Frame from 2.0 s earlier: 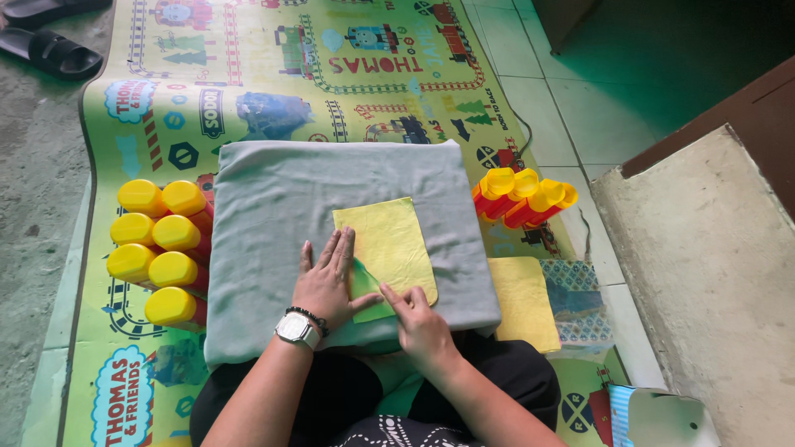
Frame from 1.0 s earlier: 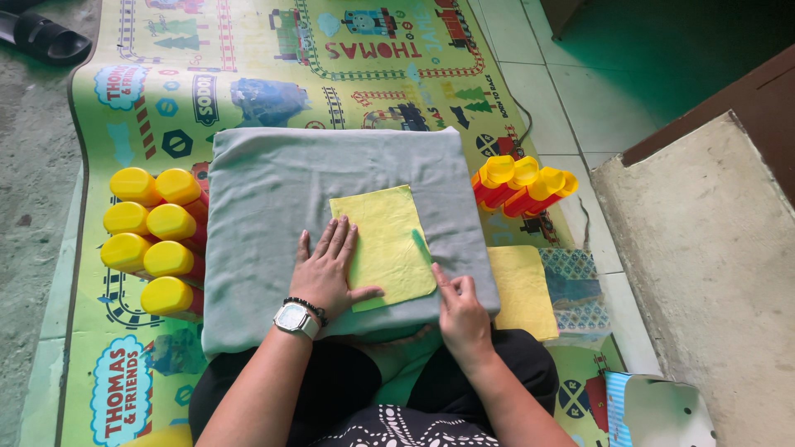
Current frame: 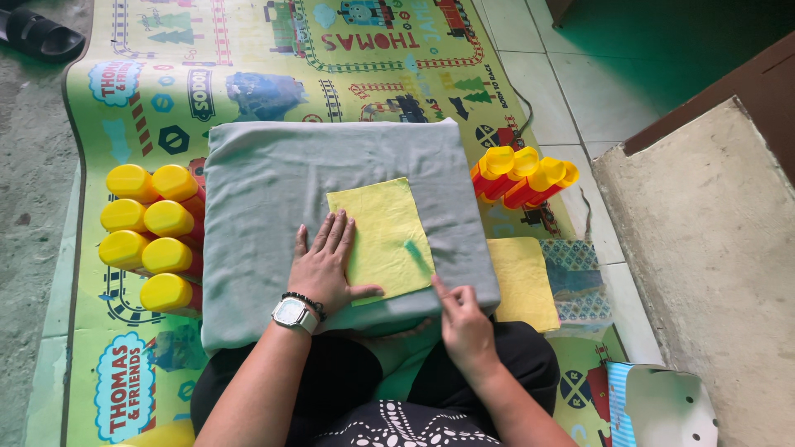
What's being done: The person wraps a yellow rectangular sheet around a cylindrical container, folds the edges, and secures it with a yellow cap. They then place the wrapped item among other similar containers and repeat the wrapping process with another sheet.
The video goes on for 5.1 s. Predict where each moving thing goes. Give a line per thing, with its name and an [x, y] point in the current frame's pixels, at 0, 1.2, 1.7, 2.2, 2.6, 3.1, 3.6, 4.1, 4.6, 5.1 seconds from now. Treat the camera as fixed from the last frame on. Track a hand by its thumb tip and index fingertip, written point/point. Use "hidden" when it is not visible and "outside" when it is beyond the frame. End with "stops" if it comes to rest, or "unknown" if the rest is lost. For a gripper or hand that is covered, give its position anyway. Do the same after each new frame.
green toothbrush: [434, 278] [444, 279] [413, 278] [399, 277] [405, 264] [426, 239] [410, 215] [403, 252] [457, 219] [460, 221]
left hand: [383, 291]/[350, 219] [383, 292]/[351, 219] [382, 292]/[350, 219] [371, 266]/[348, 222] [371, 271]/[347, 219] [369, 269]/[343, 213] [370, 246]/[339, 195] [370, 247]/[339, 194] [382, 236]/[363, 200] [433, 260]/[414, 224]
right hand: [448, 309]/[435, 276] [458, 309]/[445, 277] [433, 306]/[413, 275] [416, 306]/[396, 275] [422, 297]/[401, 263] [435, 271]/[421, 237] [420, 240]/[405, 211] [415, 285]/[397, 249] [463, 247]/[456, 219] [435, 258]/[429, 237]

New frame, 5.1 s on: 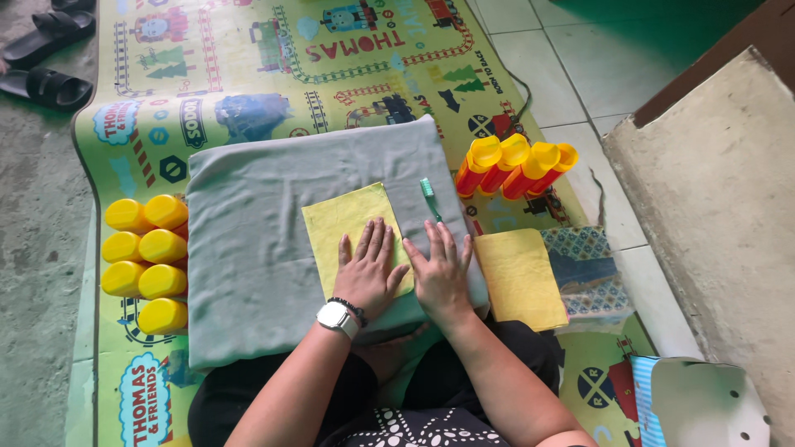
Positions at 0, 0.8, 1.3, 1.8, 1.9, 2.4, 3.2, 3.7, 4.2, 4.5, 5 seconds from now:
yellow rectangular cloth: [358, 243] [355, 244] [353, 245] [352, 249] [352, 248] [350, 247] [334, 257] [314, 266] [332, 259] [335, 259] [338, 255]
left hand: [409, 265]/[390, 230] [385, 253]/[368, 218] [383, 257]/[370, 218] [381, 264]/[380, 231] [378, 261]/[380, 233] [377, 261]/[377, 236] [290, 272]/[283, 234] [243, 299]/[241, 258] [261, 292]/[254, 252] [261, 295]/[253, 256] [327, 252]/[316, 223]
right hand: [413, 263]/[404, 242] [398, 262]/[384, 245] [395, 263]/[386, 246] [392, 261]/[389, 250] [388, 263]/[388, 249] [397, 264]/[392, 238] [396, 272]/[373, 232] [387, 253]/[374, 231] [411, 244]/[403, 212] [414, 250]/[407, 221] [331, 260]/[329, 225]

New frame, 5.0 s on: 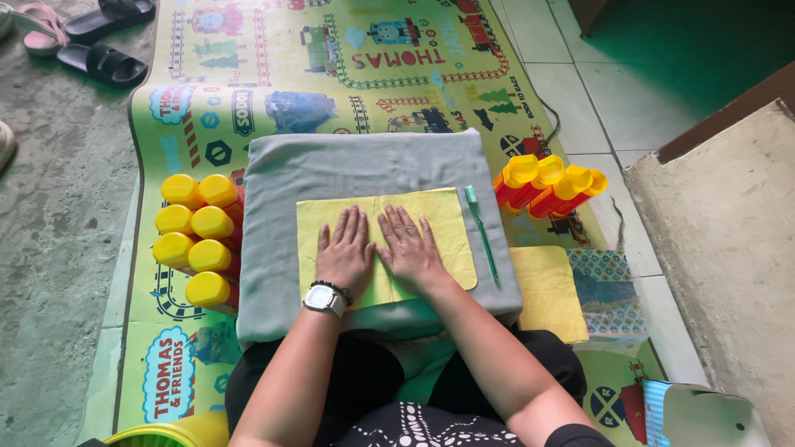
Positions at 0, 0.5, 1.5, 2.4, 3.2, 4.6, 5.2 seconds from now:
green toothbrush: [482, 233] [482, 233] [375, 226] [358, 247] [360, 259] [395, 257] [464, 245]
left hand: [375, 242]/[365, 215] [376, 250]/[336, 208] [332, 238]/[313, 203] [325, 240]/[317, 206] [334, 256]/[327, 221] [330, 261]/[322, 226] [329, 262]/[323, 226]
right hand: [377, 250]/[378, 217] [402, 248]/[424, 206] [380, 245]/[366, 220] [371, 264]/[349, 239] [377, 277]/[352, 253] [403, 285]/[385, 251] [462, 268]/[452, 235]

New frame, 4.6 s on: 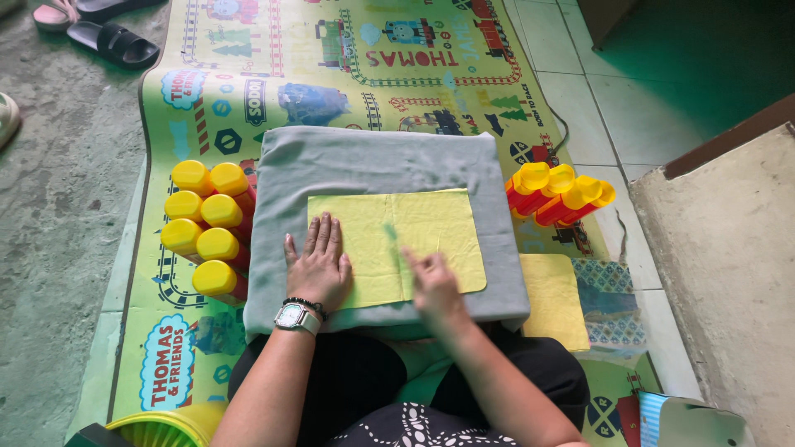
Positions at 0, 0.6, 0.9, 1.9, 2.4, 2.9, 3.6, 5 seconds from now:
green toothbrush: [409, 257] [478, 249] [381, 285] [434, 277] [386, 302] [496, 280] [468, 296] [374, 253]
left hand: [344, 257]/[338, 222] [343, 258]/[338, 222] [344, 257]/[338, 220] [353, 270]/[345, 237] [353, 270]/[341, 234] [351, 271]/[340, 235] [350, 274]/[342, 237] [378, 299]/[311, 237]
right hand: [415, 285]/[400, 250] [474, 271]/[466, 238] [396, 306]/[373, 278] [445, 300]/[428, 270] [403, 323]/[381, 295] [497, 299]/[494, 268] [475, 318]/[462, 288] [379, 255]/[372, 252]

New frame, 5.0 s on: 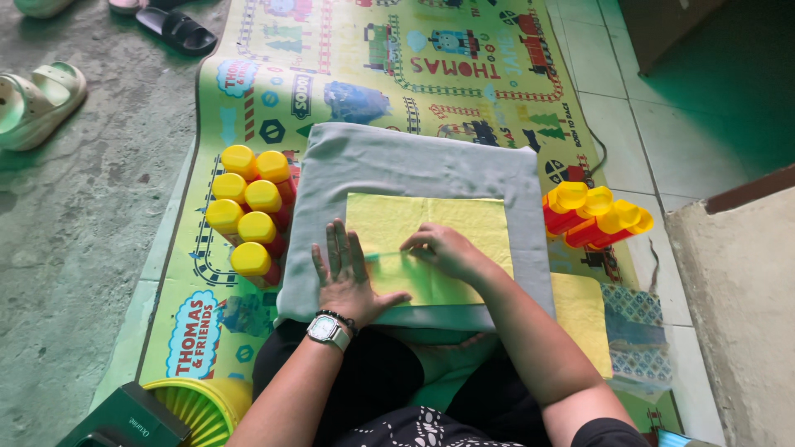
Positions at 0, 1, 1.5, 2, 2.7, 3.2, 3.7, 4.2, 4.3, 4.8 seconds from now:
green toothbrush: [409, 252] [429, 180] [423, 244] [482, 225] [480, 231] [453, 260] [437, 266] [516, 259] [502, 255] [460, 267]
left hand: [408, 298]/[351, 229] [410, 296]/[354, 225] [398, 235]/[386, 205] [400, 243]/[375, 194] [400, 241]/[380, 196] [386, 252]/[377, 217] [381, 255]/[376, 217] stops
right hand: [413, 255]/[407, 251] [434, 194]/[431, 177] [427, 261]/[416, 239] [481, 247]/[476, 219] [478, 256]/[475, 226] [457, 282]/[446, 255] [444, 292]/[432, 262] [517, 281]/[514, 252] [500, 282]/[496, 250] [463, 291]/[452, 262]

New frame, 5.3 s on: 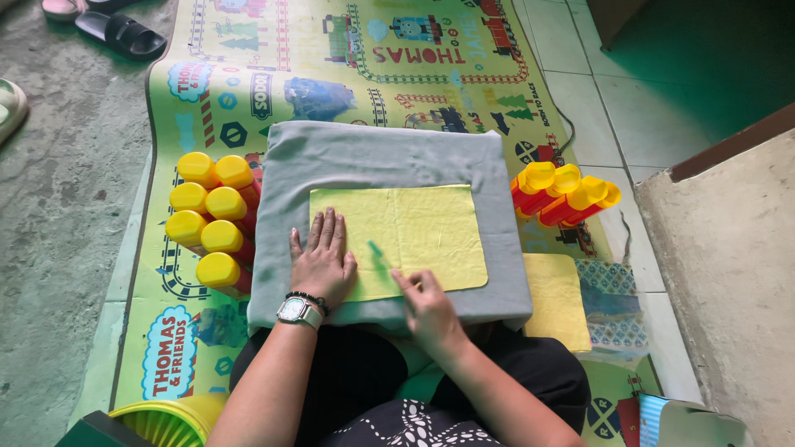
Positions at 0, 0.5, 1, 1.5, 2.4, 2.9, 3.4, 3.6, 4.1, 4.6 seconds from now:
green toothbrush: [396, 276] [480, 260] [424, 284] [415, 299] [429, 282] [457, 256] [492, 221] [431, 270] [481, 212] [446, 221]
left hand: [349, 256]/[342, 216] [349, 256]/[342, 217] [350, 254]/[341, 215] [360, 250]/[340, 214] [412, 269]/[392, 226] [416, 279]/[384, 234] [418, 282]/[383, 233] stops
right hand: [407, 299]/[392, 271] [482, 286]/[475, 255] [431, 301]/[419, 274] [423, 323]/[411, 291] [435, 303]/[423, 282] [464, 275]/[450, 256] [498, 239]/[485, 219] [445, 279]/[426, 269] [484, 233]/[474, 210] [451, 239]/[439, 219]

